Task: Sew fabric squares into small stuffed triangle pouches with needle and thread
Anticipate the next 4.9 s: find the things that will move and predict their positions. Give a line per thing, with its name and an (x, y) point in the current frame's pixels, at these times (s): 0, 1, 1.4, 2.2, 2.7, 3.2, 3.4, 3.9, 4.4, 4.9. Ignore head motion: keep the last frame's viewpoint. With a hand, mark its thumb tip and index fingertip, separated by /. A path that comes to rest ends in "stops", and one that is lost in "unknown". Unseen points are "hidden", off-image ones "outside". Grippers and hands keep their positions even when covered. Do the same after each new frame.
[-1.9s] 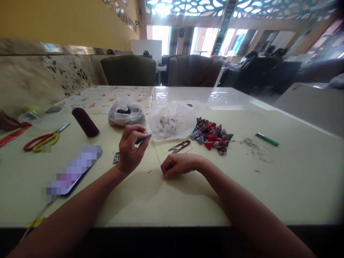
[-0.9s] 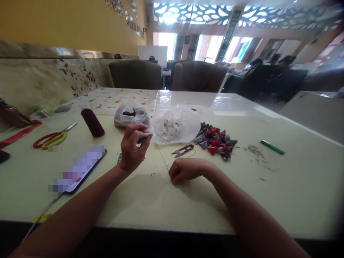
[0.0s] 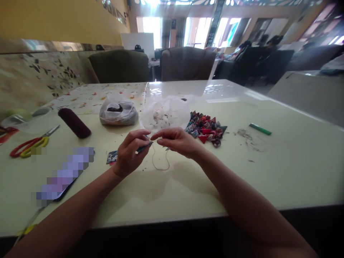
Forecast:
left hand: (149, 144)/(148, 147) (151, 142)/(147, 142) (154, 141)/(147, 135) (156, 145)/(155, 143) (154, 142)/(152, 144) (153, 140)/(151, 143) stops
right hand: (156, 141)/(152, 141) (155, 140)/(155, 141) (154, 142)/(158, 146) (155, 142)/(158, 145) (158, 135)/(160, 139) (158, 140)/(157, 144) stops

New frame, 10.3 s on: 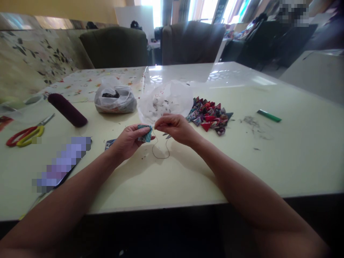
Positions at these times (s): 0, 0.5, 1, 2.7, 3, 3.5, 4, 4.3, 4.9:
teal patterned fabric piece: (145, 133) (146, 133) (148, 137) (109, 117) (118, 117) (147, 133) stops
sewing needle with thread: (153, 128) (153, 128) (150, 131) (336, 87) (301, 81) (155, 128) (158, 122) (155, 129) (155, 128)
left hand: (151, 128)/(150, 131) (153, 130)/(151, 131) (155, 135)/(154, 137) (115, 112)/(113, 116) (124, 111)/(122, 113) (154, 130)/(152, 131) stops
right hand: (157, 128)/(156, 130) (155, 128)/(155, 130) (157, 131)/(151, 135) (308, 96)/(309, 94) (271, 91)/(273, 85) (151, 129)/(155, 132) (159, 124)/(159, 127) (158, 129)/(157, 133) (158, 129)/(157, 134)

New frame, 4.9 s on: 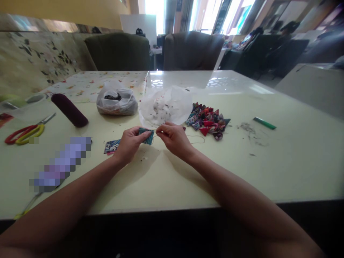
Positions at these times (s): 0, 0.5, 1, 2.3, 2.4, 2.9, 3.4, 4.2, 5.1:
teal patterned fabric piece: (147, 136) (147, 136) (148, 136) (148, 136) (149, 136) (151, 139) (151, 141) (133, 127) (118, 118)
sewing needle with thread: (155, 131) (155, 131) (155, 131) (156, 131) (156, 131) (155, 132) (151, 135) (240, 86) (180, 116)
left hand: (153, 132)/(151, 133) (154, 133)/(152, 134) (154, 133)/(151, 133) (153, 132)/(153, 133) (154, 132)/(153, 133) (157, 135)/(155, 136) (155, 139)/(153, 143) (138, 123)/(136, 127) (122, 113)/(120, 113)
right hand: (158, 132)/(157, 137) (159, 132)/(157, 137) (159, 132)/(158, 137) (158, 132)/(156, 134) (157, 132)/(156, 134) (157, 133)/(155, 133) (156, 135)/(153, 140) (237, 88)/(244, 88) unknown

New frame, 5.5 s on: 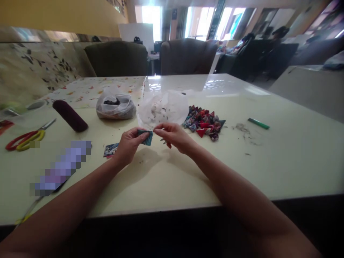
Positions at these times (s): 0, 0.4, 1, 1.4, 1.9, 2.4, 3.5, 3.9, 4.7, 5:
teal patterned fabric piece: (146, 137) (148, 139) (147, 138) (147, 138) (147, 139) (147, 139) (149, 140) stops
sewing needle with thread: (154, 130) (155, 131) (155, 133) (155, 133) (154, 133) (154, 133) (153, 136) (152, 137) (151, 137) (149, 135)
left hand: (150, 133)/(148, 133) (152, 136)/(152, 136) (151, 135)/(150, 136) (150, 135)/(149, 136) (151, 135)/(150, 136) (151, 135)/(150, 136) (154, 137)/(153, 138) (156, 140)/(153, 143) (154, 141)/(152, 144) (152, 140)/(152, 142)
right hand: (155, 130)/(156, 133) (155, 131)/(158, 134) (156, 135)/(156, 138) (157, 135)/(156, 139) (157, 135)/(155, 137) (157, 136)/(154, 137) (154, 137)/(155, 138) (155, 138)/(154, 140) (155, 137)/(153, 142) (154, 134)/(153, 139)

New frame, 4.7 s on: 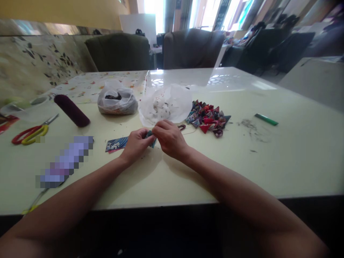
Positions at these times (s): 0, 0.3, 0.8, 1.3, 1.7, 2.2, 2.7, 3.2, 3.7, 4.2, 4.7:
teal patterned fabric piece: (151, 138) (151, 137) (141, 129) (126, 121) (110, 116) (135, 124) (148, 133) (149, 134) (148, 132) (149, 133) (150, 134)
sewing needle with thread: (152, 132) (150, 129) (239, 86) (291, 89) (305, 92) (199, 101) (155, 127) (156, 129) (155, 125) (159, 122) (157, 128)
left hand: (156, 137)/(154, 139) (154, 136)/(153, 138) (144, 126)/(143, 130) (129, 116)/(128, 118) (111, 111)/(110, 112) (138, 119)/(136, 120) (151, 128)/(150, 128) (152, 129)/(151, 130) stops
right hand: (157, 133)/(154, 138) (155, 129)/(155, 134) (232, 85)/(233, 86) (269, 101)/(265, 93) (279, 104)/(276, 95) (192, 102)/(193, 105) (156, 129)/(153, 129) (157, 131)/(157, 135) (157, 126)/(155, 130) (161, 123)/(160, 126) (157, 130)/(157, 134)

